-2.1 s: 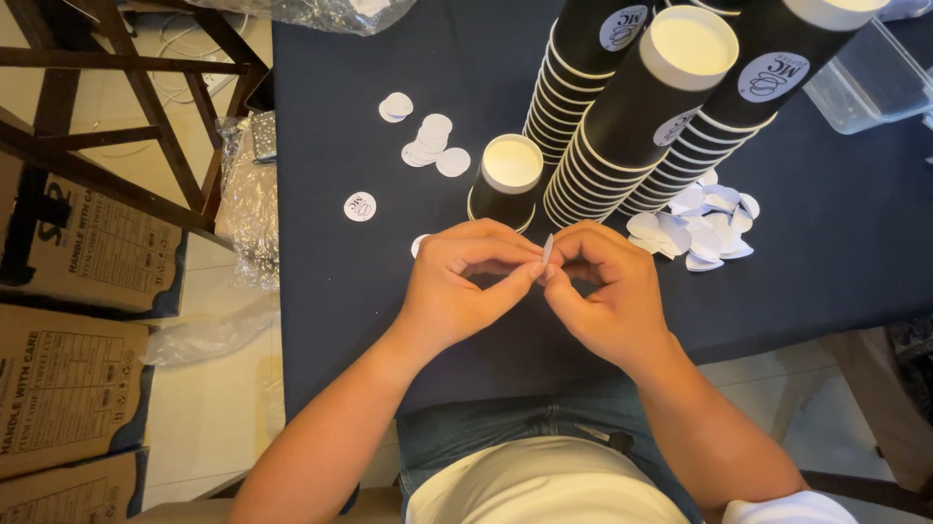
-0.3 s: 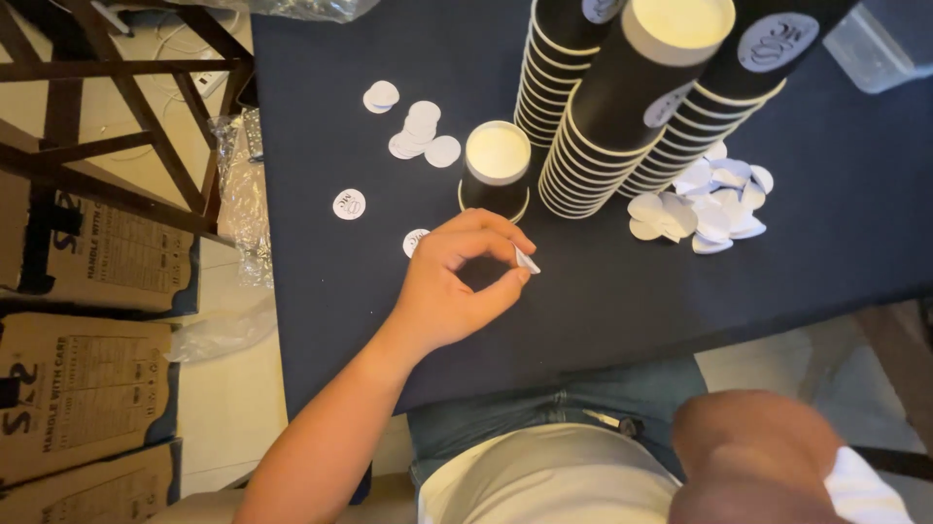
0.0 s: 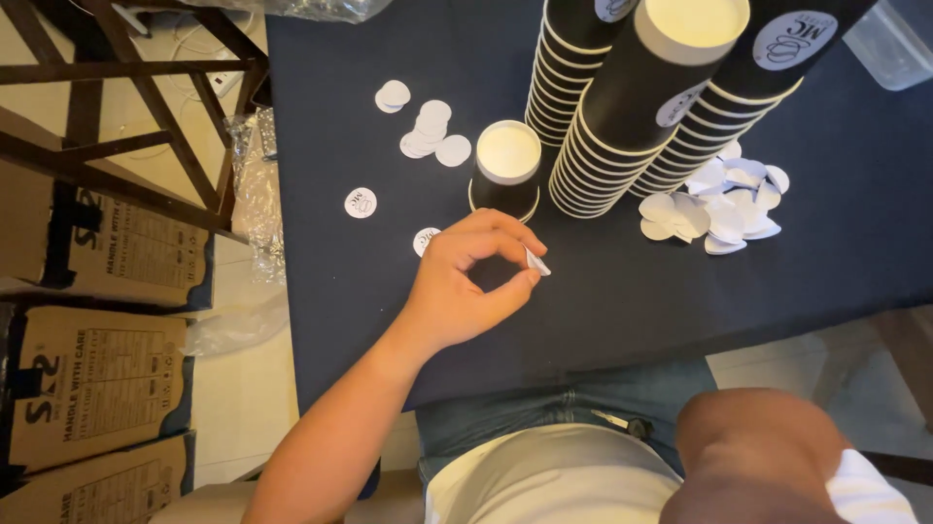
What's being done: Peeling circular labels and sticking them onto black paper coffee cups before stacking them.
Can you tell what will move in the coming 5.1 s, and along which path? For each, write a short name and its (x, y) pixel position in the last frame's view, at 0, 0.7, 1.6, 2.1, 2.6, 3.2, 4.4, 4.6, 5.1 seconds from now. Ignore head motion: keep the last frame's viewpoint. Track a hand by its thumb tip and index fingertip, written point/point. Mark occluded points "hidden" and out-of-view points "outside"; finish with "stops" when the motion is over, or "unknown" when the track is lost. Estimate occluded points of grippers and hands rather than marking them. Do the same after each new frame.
round white MC logo label: (536, 262) (538, 257) (545, 228) (544, 228) (538, 231) (536, 231) (572, 273) (571, 259) (557, 216)
black paper coffee cup: (507, 170) (507, 170) (507, 170) (507, 170) (507, 170) (507, 170) (507, 170) (511, 169) (542, 233)
left hand: (537, 271)/(525, 278) (536, 271)/(528, 271) (534, 260)/(530, 254) (531, 251)/(515, 200) (537, 247)/(536, 226) (531, 241)/(531, 231) (546, 253)/(477, 139) (527, 249)/(466, 145) (523, 255)/(506, 207)
right hand: outside (529, 275)/(539, 248) (555, 241)/(585, 186) (550, 251)/(594, 177) (546, 246)/(595, 172) (542, 241)/(585, 182) (577, 271)/(561, 246) (575, 259)/(581, 250) (562, 216)/(574, 222)

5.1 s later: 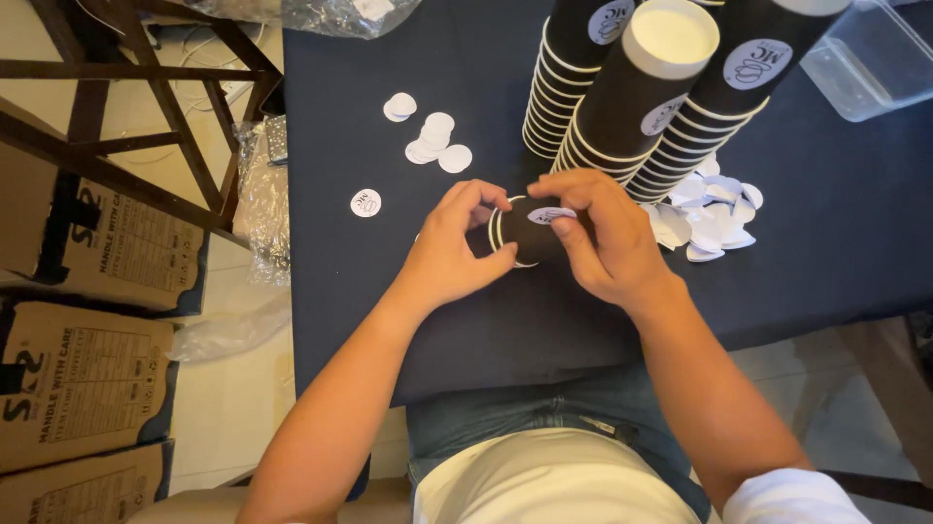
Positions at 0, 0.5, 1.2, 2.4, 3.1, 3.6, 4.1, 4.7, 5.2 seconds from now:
round white MC logo label: (551, 215) (598, 202) (657, 178) (567, 241) (546, 248) (539, 244) stops
black paper coffee cup: (536, 233) (553, 241) (569, 271) (527, 236) (522, 226) stops
black paper coffee cup: (497, 233) (504, 245) (485, 168) stops
left hand: (518, 256)/(503, 211) (529, 296)/(528, 195) (564, 303)/(527, 191) (526, 257)/(534, 196) (513, 233)/(519, 183) (523, 246)/(523, 188) (525, 244)/(523, 186) (525, 240)/(522, 186) (522, 236)/(519, 180)
right hand: (555, 215)/(566, 222) (606, 205)/(600, 210) (671, 184)/(603, 222) (575, 238)/(575, 229) (555, 244)/(565, 224) (549, 235)/(554, 223) (545, 233)/(546, 223) (558, 236)/(552, 222) (675, 220)/(663, 205)

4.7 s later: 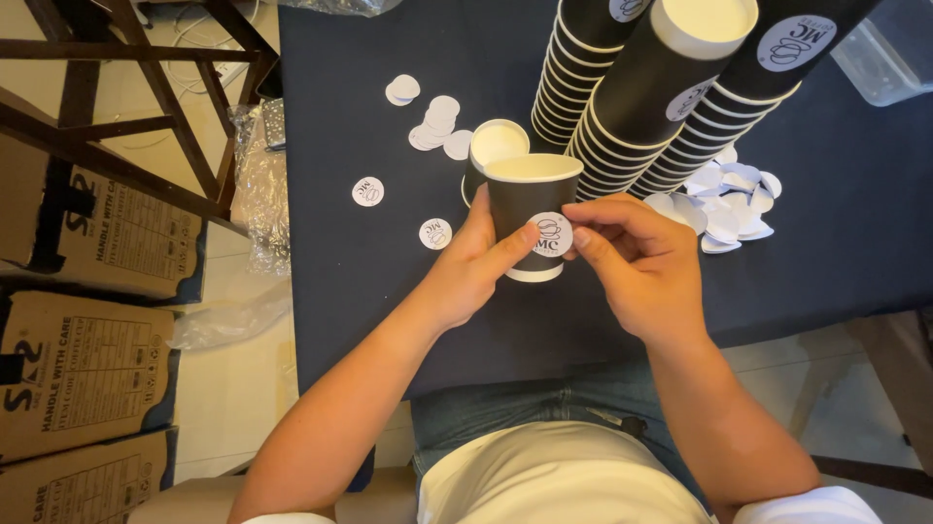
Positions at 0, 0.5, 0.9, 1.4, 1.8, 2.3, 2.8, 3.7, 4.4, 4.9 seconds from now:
round white MC logo label: (548, 234) (547, 232) (552, 265) (652, 241) (668, 171) (687, 92) stops
black paper coffee cup: (532, 215) (534, 215) (544, 231) (653, 182) (691, 39) (677, 61) stops
black paper coffee cup: (491, 153) (491, 153) (491, 153) (491, 153) (494, 167) (500, 167) (559, 235) (530, 258) (570, 223) (571, 228)
round white MC logo label: (434, 233) (434, 233) (434, 233) (434, 233) (434, 233) (434, 233) (434, 233) (443, 224) (446, 225) (458, 225)
left hand: (537, 232)/(533, 174) (533, 228)/(529, 168) (541, 263)/(530, 181) (563, 277)/(518, 179) (513, 213)/(461, 150) (515, 215)/(465, 144) (543, 285)/(557, 196) (446, 237)/(444, 206) (446, 238)/(445, 200) (459, 240)/(459, 193)
right hand: (572, 228)/(566, 213) (692, 209)/(680, 194) (577, 251)/(578, 182) (705, 235)/(735, 147) (694, 40)/outside (636, 147)/(756, 81) (546, 260)/(590, 180) (535, 298)/(548, 225) (571, 269)/(571, 194) (546, 277)/(589, 198)

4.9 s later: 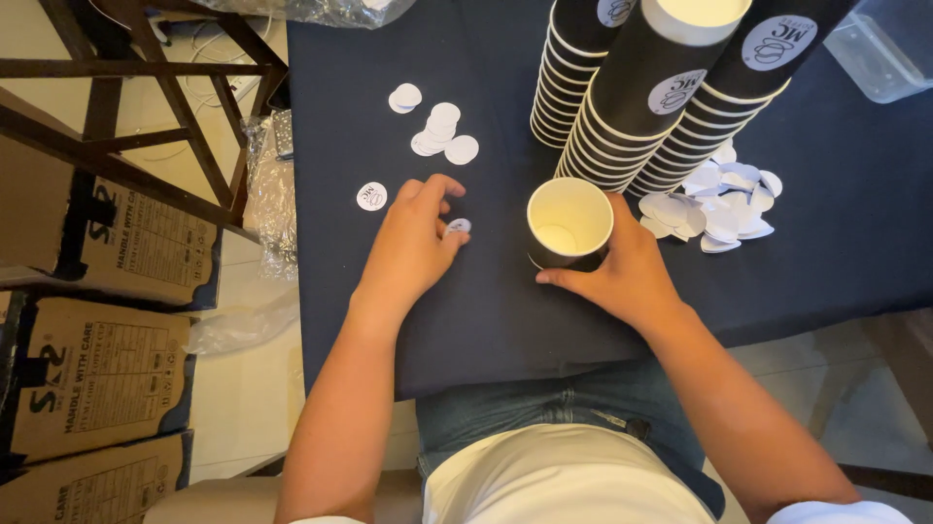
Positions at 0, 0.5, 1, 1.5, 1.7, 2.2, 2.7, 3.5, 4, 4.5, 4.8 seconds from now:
black paper coffee cup: (567, 229) (545, 210) stops
round white MC logo label: (458, 227) (494, 226) (525, 244) (535, 223) (532, 225) (532, 225) (533, 226) (546, 233) stops
left hand: (459, 242)/(458, 196) (515, 240)/(501, 212) (542, 263)/(532, 236) (534, 240)/(537, 227) (528, 242)/(531, 228) (528, 243)/(531, 228) (530, 245)/(531, 229) (541, 254)/(541, 241) stops
right hand: (544, 277)/(586, 200) (573, 278)/(609, 267) (542, 245)/(547, 242) (540, 230)/(558, 224) (544, 235)/(565, 217) (543, 241)/(570, 223) (544, 243)/(573, 226) (551, 256)/(596, 245) (555, 253)/(603, 243) stops

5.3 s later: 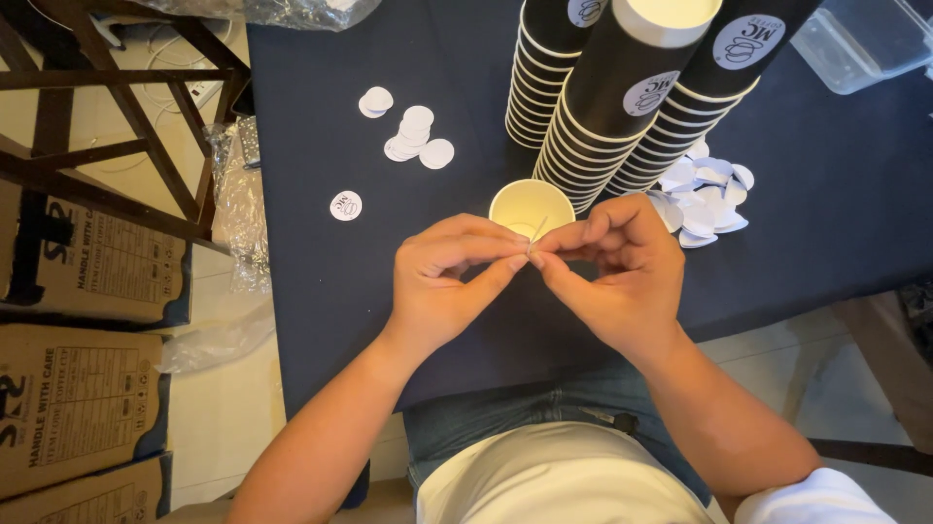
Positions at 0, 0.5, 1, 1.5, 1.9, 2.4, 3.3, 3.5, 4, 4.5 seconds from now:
round white MC logo label: (536, 234) (535, 235) (535, 236) (535, 236) (533, 240) (517, 240) stops
left hand: (522, 259)/(523, 246) (522, 261)/(523, 245) (520, 260)/(521, 244) (524, 260)/(524, 246) (526, 266)/(521, 248) (505, 244)/(505, 247) (507, 250)/(500, 248) (516, 252)/(500, 219) (513, 246)/(508, 227) (515, 248)/(510, 230)
right hand: (536, 254)/(587, 241) (536, 256)/(588, 242) (537, 256)/(589, 243) (534, 260)/(593, 242) (522, 257)/(590, 237) (533, 257)/(595, 221) (536, 243)/(572, 182) (535, 247)/(576, 173) (530, 245)/(576, 173) (533, 243)/(569, 180)

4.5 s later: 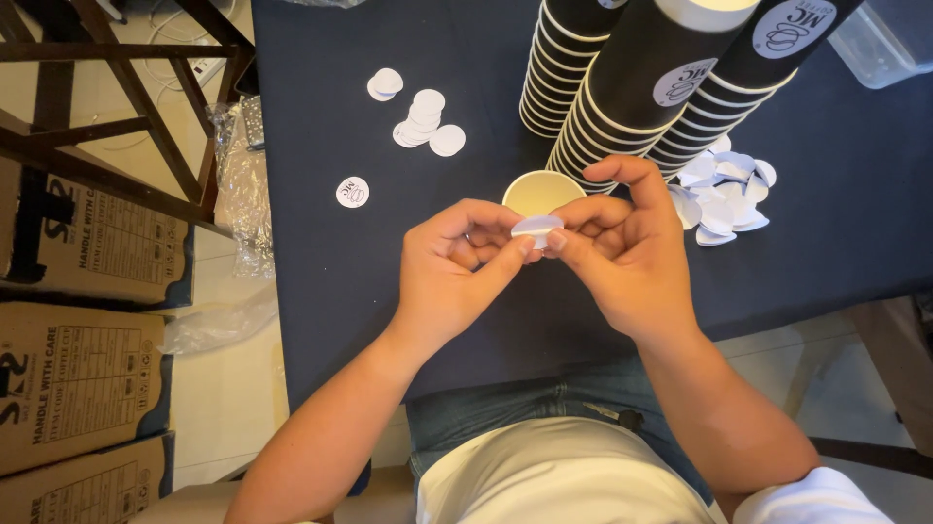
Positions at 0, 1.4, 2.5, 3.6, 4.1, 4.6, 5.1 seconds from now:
black paper coffee cup: (544, 202) (544, 202) (541, 219) (540, 218) (546, 224) (554, 226) (564, 227)
round white MC logo label: (536, 229) (615, 323) (574, 234) (558, 232) (556, 237) (564, 248) (575, 258)
left hand: (530, 243)/(526, 224) (609, 312)/(632, 283) (544, 224)/(535, 177) (550, 231)/(536, 177) (548, 232)/(544, 174) (552, 242)/(544, 175) (564, 255)/(542, 169)
right hand: (549, 238)/(590, 173) (624, 310)/(589, 280) (583, 226)/(587, 213) (582, 232)/(579, 214) (635, 215)/(637, 204) (615, 242)/(641, 195) (599, 249)/(587, 173)

